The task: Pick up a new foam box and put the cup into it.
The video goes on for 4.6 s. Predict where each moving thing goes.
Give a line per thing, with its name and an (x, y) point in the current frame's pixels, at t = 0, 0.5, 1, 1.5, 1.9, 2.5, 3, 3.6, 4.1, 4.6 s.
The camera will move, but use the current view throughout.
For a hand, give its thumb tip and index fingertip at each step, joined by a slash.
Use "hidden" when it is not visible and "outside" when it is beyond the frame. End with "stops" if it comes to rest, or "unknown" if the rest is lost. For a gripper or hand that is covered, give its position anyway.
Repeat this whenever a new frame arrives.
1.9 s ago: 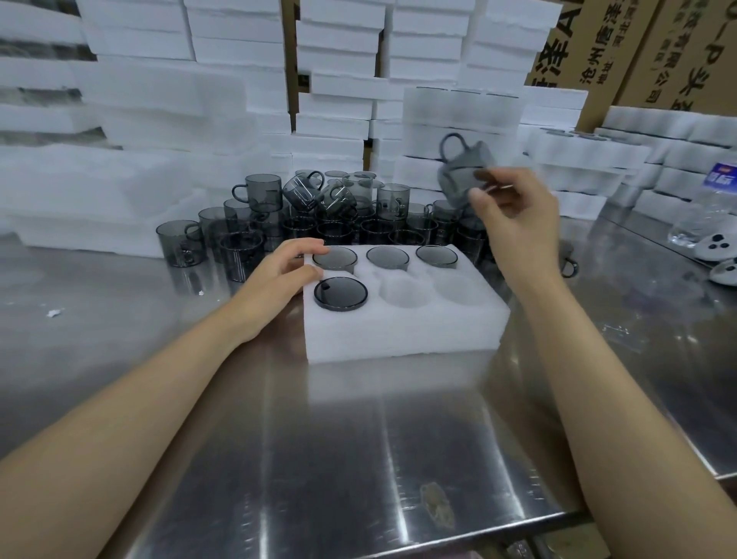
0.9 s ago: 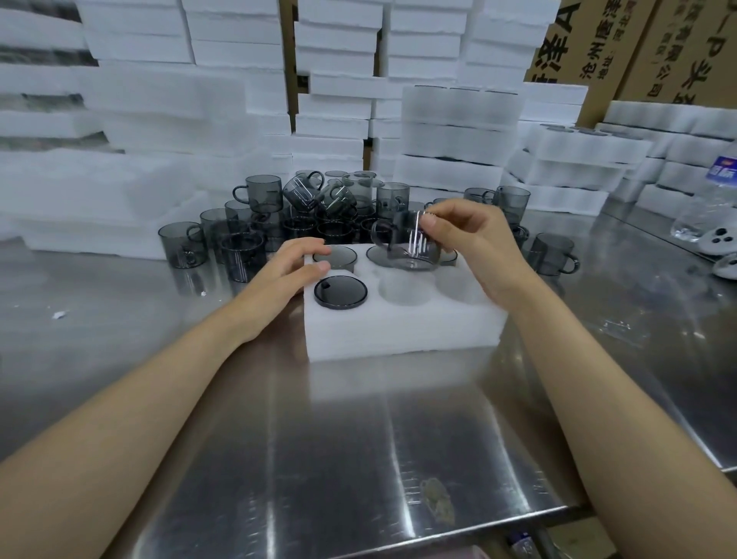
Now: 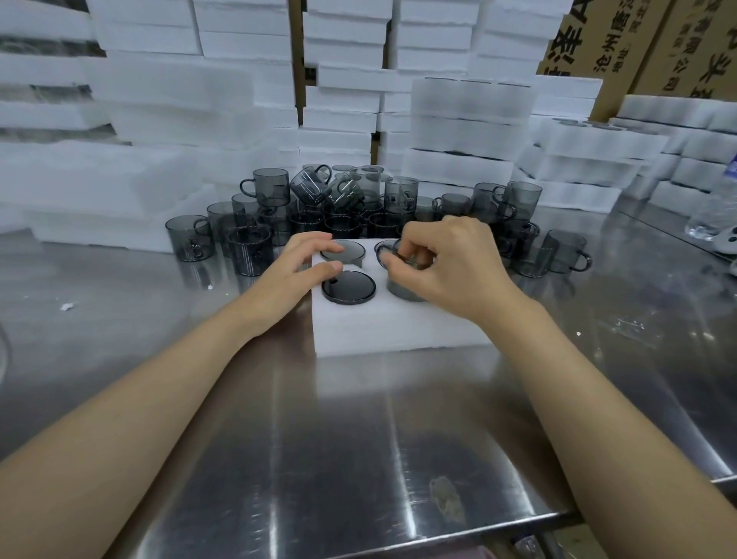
smoky glass cup: (488, 199) (488, 199) (488, 199) (488, 199) (488, 199) (488, 199) (488, 199) (488, 199) (483, 198) (488, 176)
right hand: (383, 253)/(408, 263) (379, 256)/(361, 248) (387, 260)/(357, 258) (386, 258)/(376, 249) (366, 267)/(384, 273) (395, 267)/(409, 265) (393, 295)/(406, 277) (491, 199)/(482, 198) (489, 206)/(487, 181) (477, 157)/(502, 198)

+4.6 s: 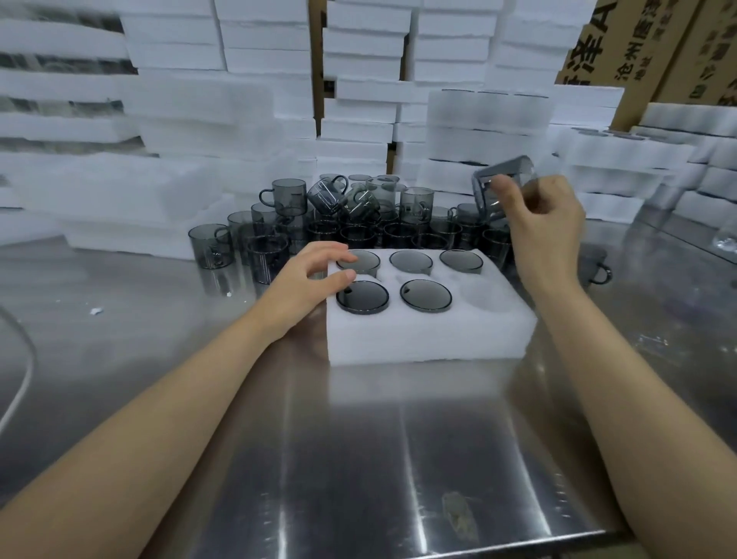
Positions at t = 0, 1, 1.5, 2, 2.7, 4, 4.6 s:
white foam tray: (427, 308) (427, 308) (427, 308) (427, 308) (427, 308) (427, 308) (422, 274)
smoky glass cup: (504, 190) (497, 230) (494, 247) (486, 284) (484, 288) hidden (497, 297)
left hand: (356, 275)/(360, 261) (354, 274)/(363, 258) (353, 274)/(364, 259) (352, 273)/(362, 259) (352, 274)/(362, 259) (359, 272)/(355, 241) (381, 269)/(336, 260)
right hand: (493, 171)/(518, 211) (503, 217)/(494, 201) (477, 222)/(469, 216) (457, 275)/(466, 258) (460, 245)/(430, 243) (446, 269)/(444, 251) (488, 230)/(486, 265)

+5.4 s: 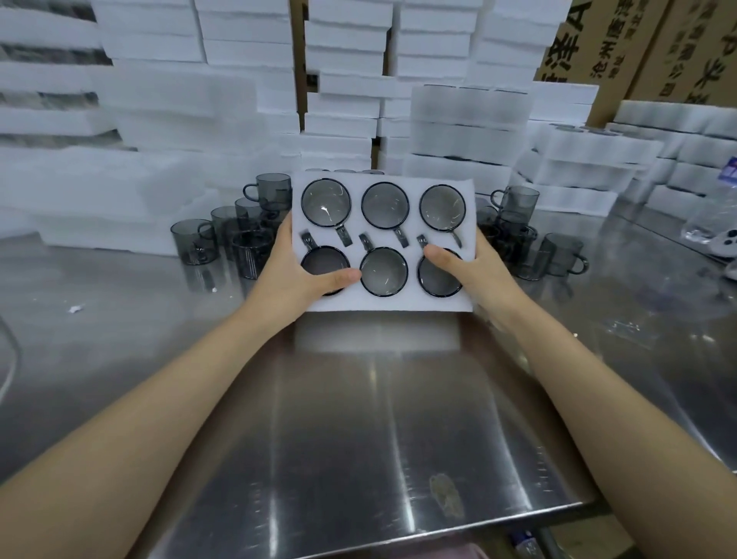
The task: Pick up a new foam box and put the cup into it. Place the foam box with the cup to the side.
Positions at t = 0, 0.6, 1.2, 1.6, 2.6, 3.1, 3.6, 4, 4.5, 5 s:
white foam tray: (385, 242) (358, 212) (381, 178) (332, 94) (340, 159) stops
white foam tray: (109, 182) (109, 182) (109, 182) (109, 182) (109, 182) (10, 63) (348, 286) (404, 315) (397, 310) (401, 303)
smoky glass cup: (383, 272) (355, 248) (380, 216) (337, 80) (341, 151) stops
smoky glass cup: (441, 272) (421, 240) (448, 198) (385, 88) (373, 153) stops
smoky glass cup: hidden hidden hidden (417, 245) (417, 245) (417, 245) (417, 245) (417, 245) (417, 245) (366, 160)
left hand: (360, 273)/(320, 207) (302, 225)/(293, 209) (266, 212)/(305, 212) (315, 226)/(331, 215) unknown
right hand: (420, 249)/(435, 209) (428, 240)/(466, 160) (429, 240)/(448, 217) (365, 116)/(388, 104) (83, 166)/(76, 133) (132, 168)/(69, 126) (428, 333)/(397, 289) (480, 240)/(477, 219) (440, 257)/(434, 258) (377, 168)/(386, 172)

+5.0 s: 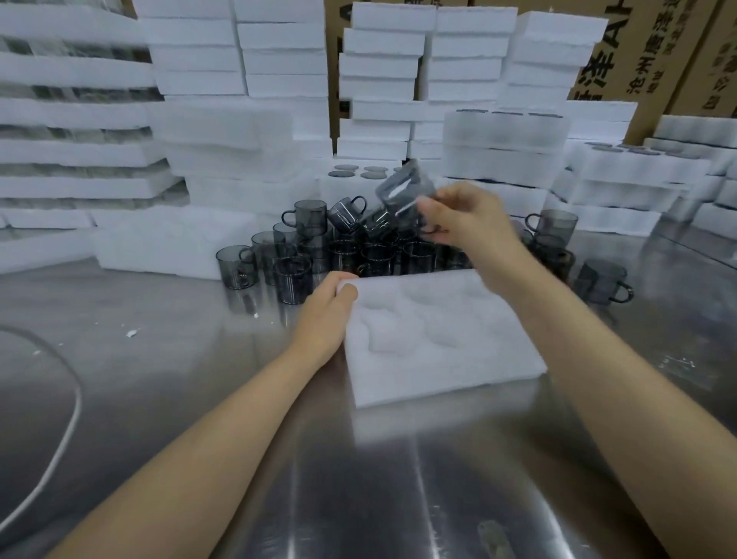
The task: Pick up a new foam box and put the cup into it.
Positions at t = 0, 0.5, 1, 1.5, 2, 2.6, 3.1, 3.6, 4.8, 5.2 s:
smoky glass cup: (405, 194) (364, 252) (376, 254) (381, 268) (374, 282) (376, 286) (376, 293) stops
left hand: (350, 290)/(365, 285) (352, 288)/(367, 273) (347, 286)/(355, 252) (346, 282)/(366, 271) (350, 263)/(368, 280) (361, 262)/(377, 269) (355, 273)/(374, 263) (358, 286)/(366, 253) (386, 303)/(380, 260) (390, 303)/(389, 261)
right hand: (417, 202)/(426, 206) (373, 256)/(383, 262) (381, 247)/(396, 261) (375, 249)/(397, 266) (358, 275)/(389, 286) (373, 275)/(389, 288) (368, 292)/(393, 305) (394, 318)/(385, 307) (386, 301)/(372, 263) (391, 295)/(383, 262)

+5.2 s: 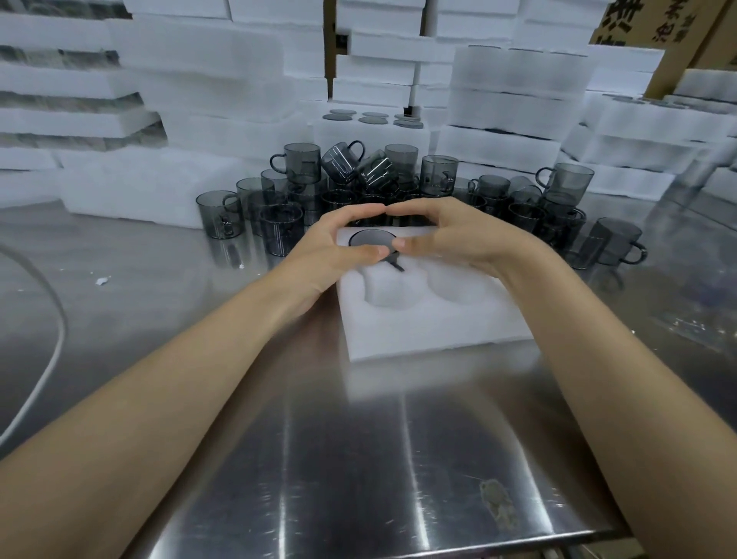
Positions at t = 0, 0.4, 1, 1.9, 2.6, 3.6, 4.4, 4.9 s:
smoky glass cup: (282, 228) (282, 228) (282, 228) (284, 223) (359, 180) (403, 185) (445, 223) (450, 192)
left hand: (390, 253)/(389, 207) (390, 252)/(394, 215) (397, 245)/(385, 222) (294, 231)/(282, 206) (369, 215)/(341, 147) (390, 231)/(354, 152) (312, 208)/(336, 206) (317, 203)/(344, 210)
right hand: (391, 246)/(382, 210) (395, 247)/(370, 226) (390, 259)/(372, 223) (395, 234)/(381, 230) (411, 215)/(403, 162) (420, 191)/(407, 160) (444, 214)/(410, 189) (454, 186)/(447, 160)

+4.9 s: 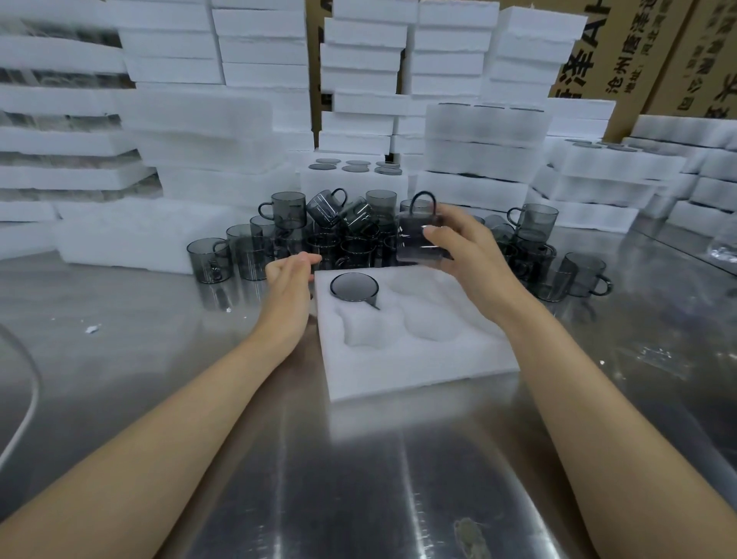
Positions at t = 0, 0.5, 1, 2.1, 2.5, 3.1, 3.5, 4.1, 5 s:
white foam tray: (416, 332) (416, 332) (416, 332) (416, 332) (415, 328) (402, 315) stops
smoky glass cup: (420, 237) (414, 252) (416, 271) (410, 284) (408, 283) (404, 273) stops
smoky glass cup: (210, 260) (210, 260) (210, 260) (210, 260) (214, 255) (216, 250) (358, 225) (420, 240) (449, 227)
left hand: (299, 250)/(325, 255) (300, 249)/(325, 257) (342, 279)/(347, 258) (268, 275)/(268, 241) (246, 279)/(231, 249) (218, 259)/(218, 253) (344, 245)/(346, 257) (284, 247)/(290, 233) (286, 257)/(307, 260)
right hand: (424, 232)/(417, 208) (420, 234)/(416, 238) (412, 283)/(390, 238) (400, 305)/(391, 258) (402, 306)/(395, 256) (394, 286)/(398, 251) (387, 272)/(389, 192) (398, 267)/(418, 219) (448, 250)/(453, 212)

